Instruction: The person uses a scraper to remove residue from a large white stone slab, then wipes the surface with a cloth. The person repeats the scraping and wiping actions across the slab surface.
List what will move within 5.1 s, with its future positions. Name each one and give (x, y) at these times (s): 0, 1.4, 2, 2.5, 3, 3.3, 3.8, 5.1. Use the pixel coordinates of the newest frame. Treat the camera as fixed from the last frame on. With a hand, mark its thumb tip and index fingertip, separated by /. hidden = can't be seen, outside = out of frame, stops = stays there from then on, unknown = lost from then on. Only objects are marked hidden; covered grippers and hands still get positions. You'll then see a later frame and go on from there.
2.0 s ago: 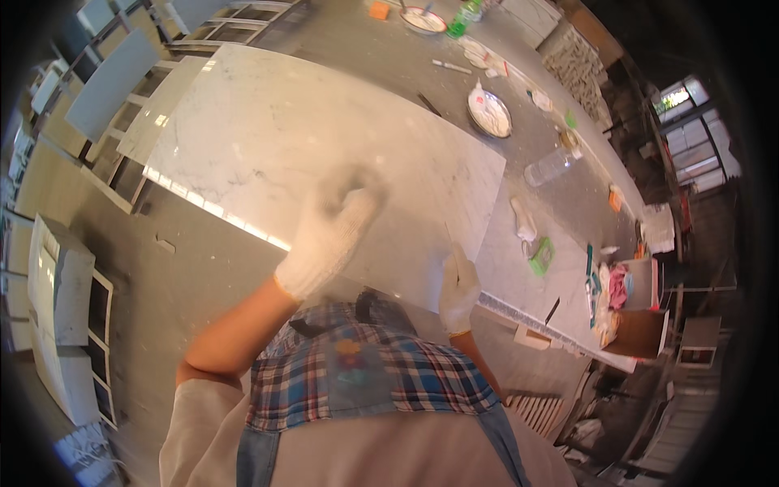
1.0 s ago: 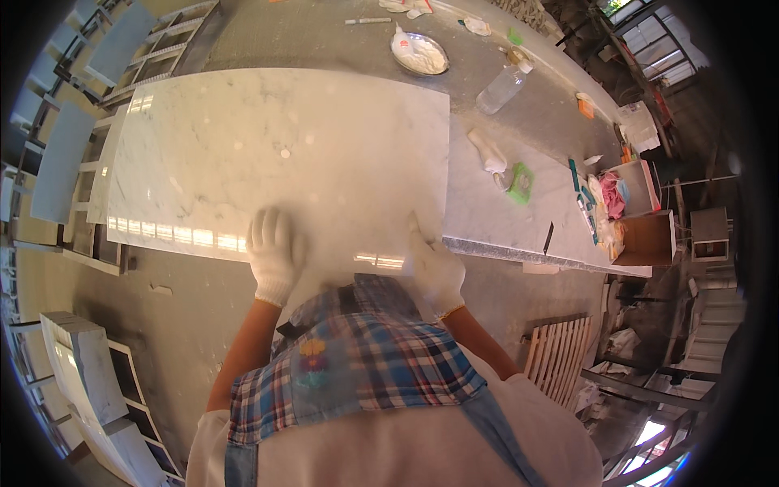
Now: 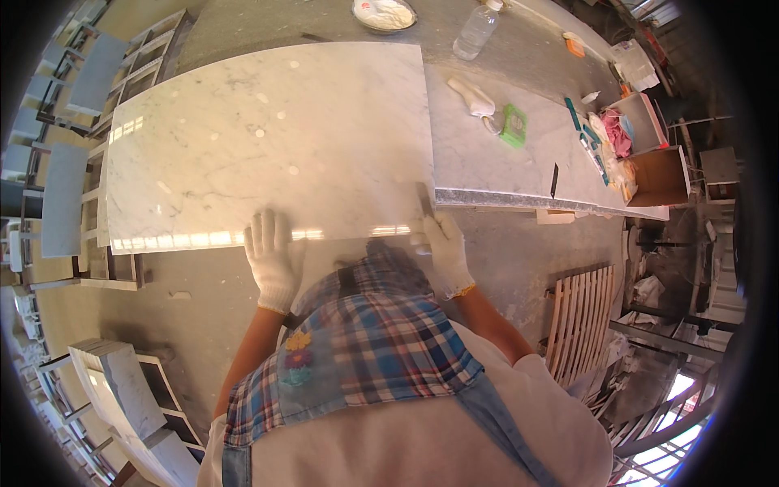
large white marble slab: (270, 144) (261, 158) (266, 150) (267, 149) (271, 141) (259, 146) (256, 150) (243, 147)
flat metal scraper blade: (425, 200) (426, 75) (431, 79) (436, 81) (444, 76) (454, 75) hidden (383, 51)
left hand: (302, 239)/(278, 213) (214, 249)/(228, 253) (157, 251)/(168, 246) (154, 252)/(166, 250) (159, 245)/(171, 245) (157, 240)/(169, 243) (160, 236)/(178, 234) (137, 224)/(137, 243)
right hand: (430, 218)/(422, 221) (426, 86)/(420, 92) (436, 95)/(434, 103) (438, 95)/(437, 104) (445, 91)/(443, 100) (449, 90)/(449, 91) (460, 78)/(458, 82) (388, 78)/(400, 66)

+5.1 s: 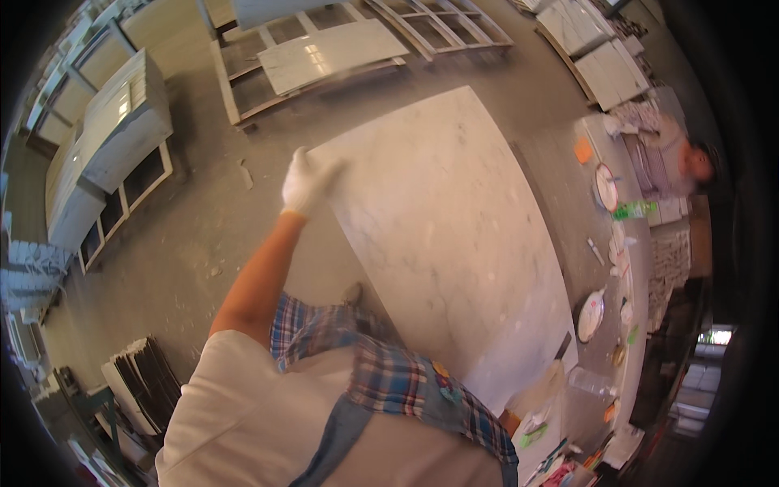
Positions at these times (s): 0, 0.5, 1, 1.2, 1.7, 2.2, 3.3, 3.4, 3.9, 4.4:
large white marble slab: (444, 237) (443, 254) (451, 258) stops
flat metal scraper blade: (564, 346) (543, 361) (517, 354) (521, 372) (549, 377) (598, 315) (593, 315) (582, 330) (540, 346) (550, 346)
small white glue bottle with nozzle: (596, 302) (596, 302) (596, 302) (596, 302) (596, 302) (594, 304) (581, 328) (566, 344) (519, 363) (499, 331)
left hand: (335, 158)/(307, 154) (321, 149)/(303, 134) (455, 326)/(460, 309) (461, 355)/(465, 341) (454, 359)/(457, 353) (444, 347)/(451, 338) (499, 352)/(518, 326) (518, 358)/(539, 322) (506, 372)/(524, 341) (491, 338)/(495, 312)
right hand: (545, 362)/(555, 360) (534, 378)/(533, 374) (508, 373)/(505, 366) (514, 389)/(515, 378) (531, 388)/(534, 377) (582, 314)/(590, 308) (565, 324)/(576, 321) (550, 338)/(563, 334) (513, 369)/(521, 354) (525, 374)/(537, 355)

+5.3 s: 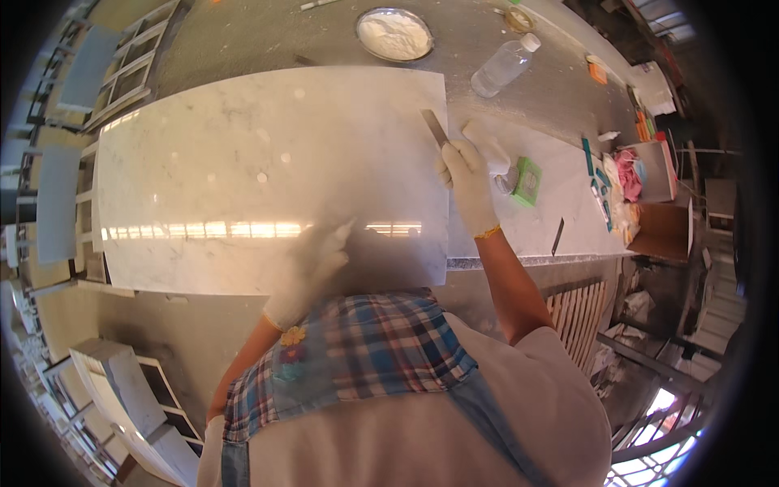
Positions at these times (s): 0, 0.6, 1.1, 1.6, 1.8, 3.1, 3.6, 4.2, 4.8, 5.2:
flat metal scraper blade: (435, 128) (437, 158) (428, 158) (424, 159) (424, 159) (432, 160) stops
small white glue bottle with nozzle: (335, 242) (390, 263) (396, 263) (395, 258) (396, 257) (331, 253) (329, 249) (328, 249) (300, 249) (300, 248)
left hand: (341, 249)/(342, 220) (391, 266)/(378, 248) (397, 258)/(380, 244) (398, 257)/(381, 244) (397, 258)/(382, 244) (335, 242)/(327, 257) (333, 247)/(327, 260) (332, 245)/(327, 256) (308, 244)/(304, 257) (308, 248)/(305, 261)
right hand: (446, 149)/(440, 154) (450, 178)/(446, 170) (445, 175)/(444, 168) (440, 178)/(439, 169) (439, 178)/(439, 170) (447, 177)/(444, 169) stops

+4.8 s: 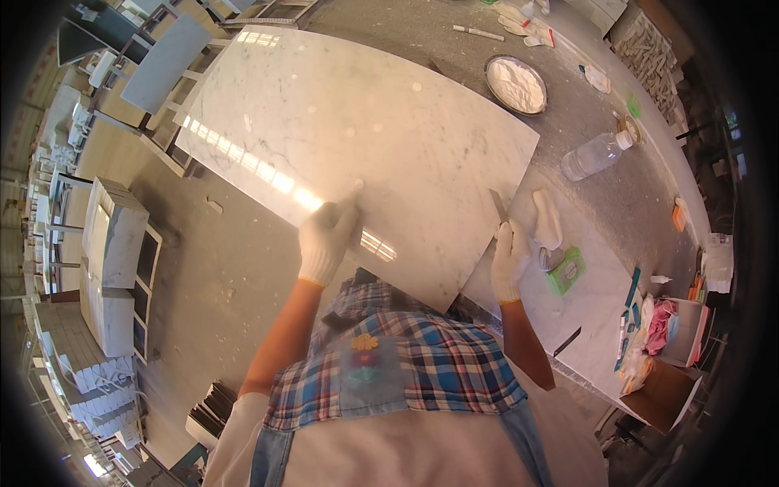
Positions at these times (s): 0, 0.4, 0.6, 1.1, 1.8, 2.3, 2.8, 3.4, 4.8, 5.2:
flat metal scraper blade: (499, 206) (500, 205) (500, 205) (502, 207) (527, 174) (526, 114) (522, 108) (515, 106) (373, 199) (371, 198)
small white glue bottle with nozzle: (346, 205) (346, 204) (347, 203) (339, 221) (337, 234) (343, 235) (337, 239) (337, 238) (307, 266) (308, 266)
left hand: (354, 207)/(345, 218) (352, 210)/(343, 221) (352, 210)/(343, 222) (341, 218)/(336, 222) (344, 236)/(338, 228) (349, 241)/(348, 230) (338, 249)/(340, 238) (340, 249)/(340, 236) (302, 277)/(315, 263) (301, 277)/(314, 263)
right hand: (503, 227)/(504, 222) (504, 228)/(505, 221) (504, 228)/(504, 221) (507, 229)/(506, 222) (528, 196)/(525, 192) (531, 131)/(527, 130) (534, 120)/(529, 122) (525, 108)/(523, 113) (382, 213)/(384, 210) (379, 214)/(384, 210)

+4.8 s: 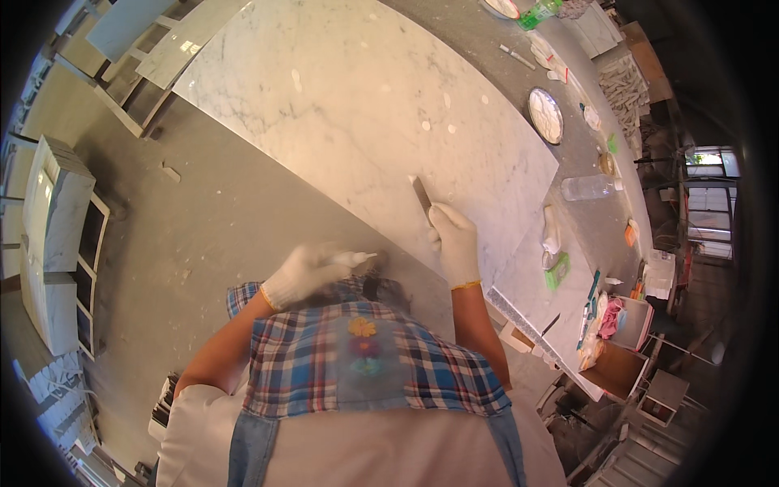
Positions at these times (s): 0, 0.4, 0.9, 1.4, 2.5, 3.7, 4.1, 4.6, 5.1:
flat metal scraper blade: (421, 194) (419, 192) (398, 203) (365, 204) (356, 197) (403, 180) (484, 203) (544, 247) (534, 212)
small white glue bottle with nozzle: (352, 259) (350, 259) (347, 261) (341, 260) (337, 254) (341, 258) (337, 260) (348, 256) (402, 242)
left hand: (347, 272)/(360, 256) (342, 271)/(355, 255) (342, 275)/(355, 257) (339, 273)/(351, 255) (336, 265)/(348, 251) (339, 269)/(351, 256) (338, 269)/(349, 254) (351, 265)/(356, 258) (406, 253)/(402, 236)
right hand: (434, 210)/(428, 206) (429, 211)/(428, 206) (411, 222)/(405, 218) (383, 223)/(383, 216) (372, 227)/(366, 208) (408, 210)/(407, 197) (473, 213)/(481, 196) (537, 266)/(533, 256) (534, 232)/(526, 226)

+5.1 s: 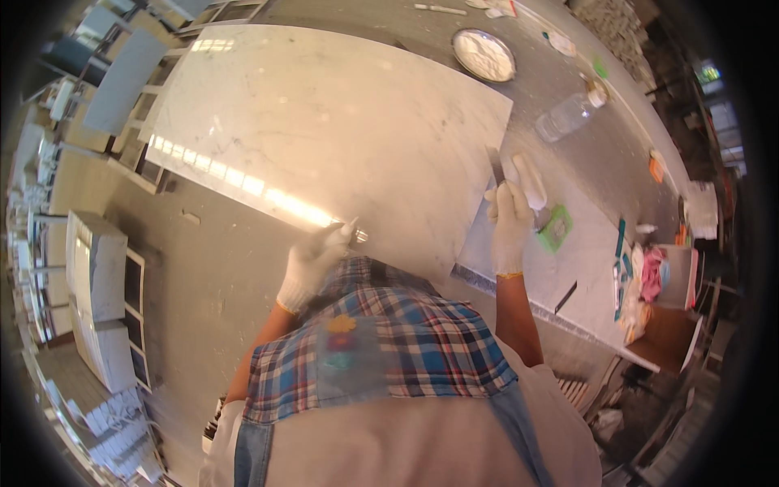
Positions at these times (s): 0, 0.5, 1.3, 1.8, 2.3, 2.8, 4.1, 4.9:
flat metal scraper blade: (497, 166) (418, 143) (425, 138) (424, 139) (427, 138) (428, 138) (395, 142) (354, 157)
small white glue bottle with nozzle: (342, 235) (312, 220) (314, 199) (314, 199) (287, 220) (277, 225) (272, 228) (316, 225)
left hand: (344, 245)/(344, 228) (318, 217)/(316, 218) (319, 201)/(315, 218) (323, 201)/(315, 216) (294, 222)/(293, 229) (283, 229)/(285, 240) (279, 227)/(281, 228) (319, 222)/(322, 222)
right hand: (502, 189)/(493, 185) (441, 157)/(440, 151) (446, 151)/(446, 144) (445, 151)/(446, 144) (445, 152)/(447, 144) (446, 151)/(447, 144) (423, 152)/(422, 144) (376, 163)/(367, 147)

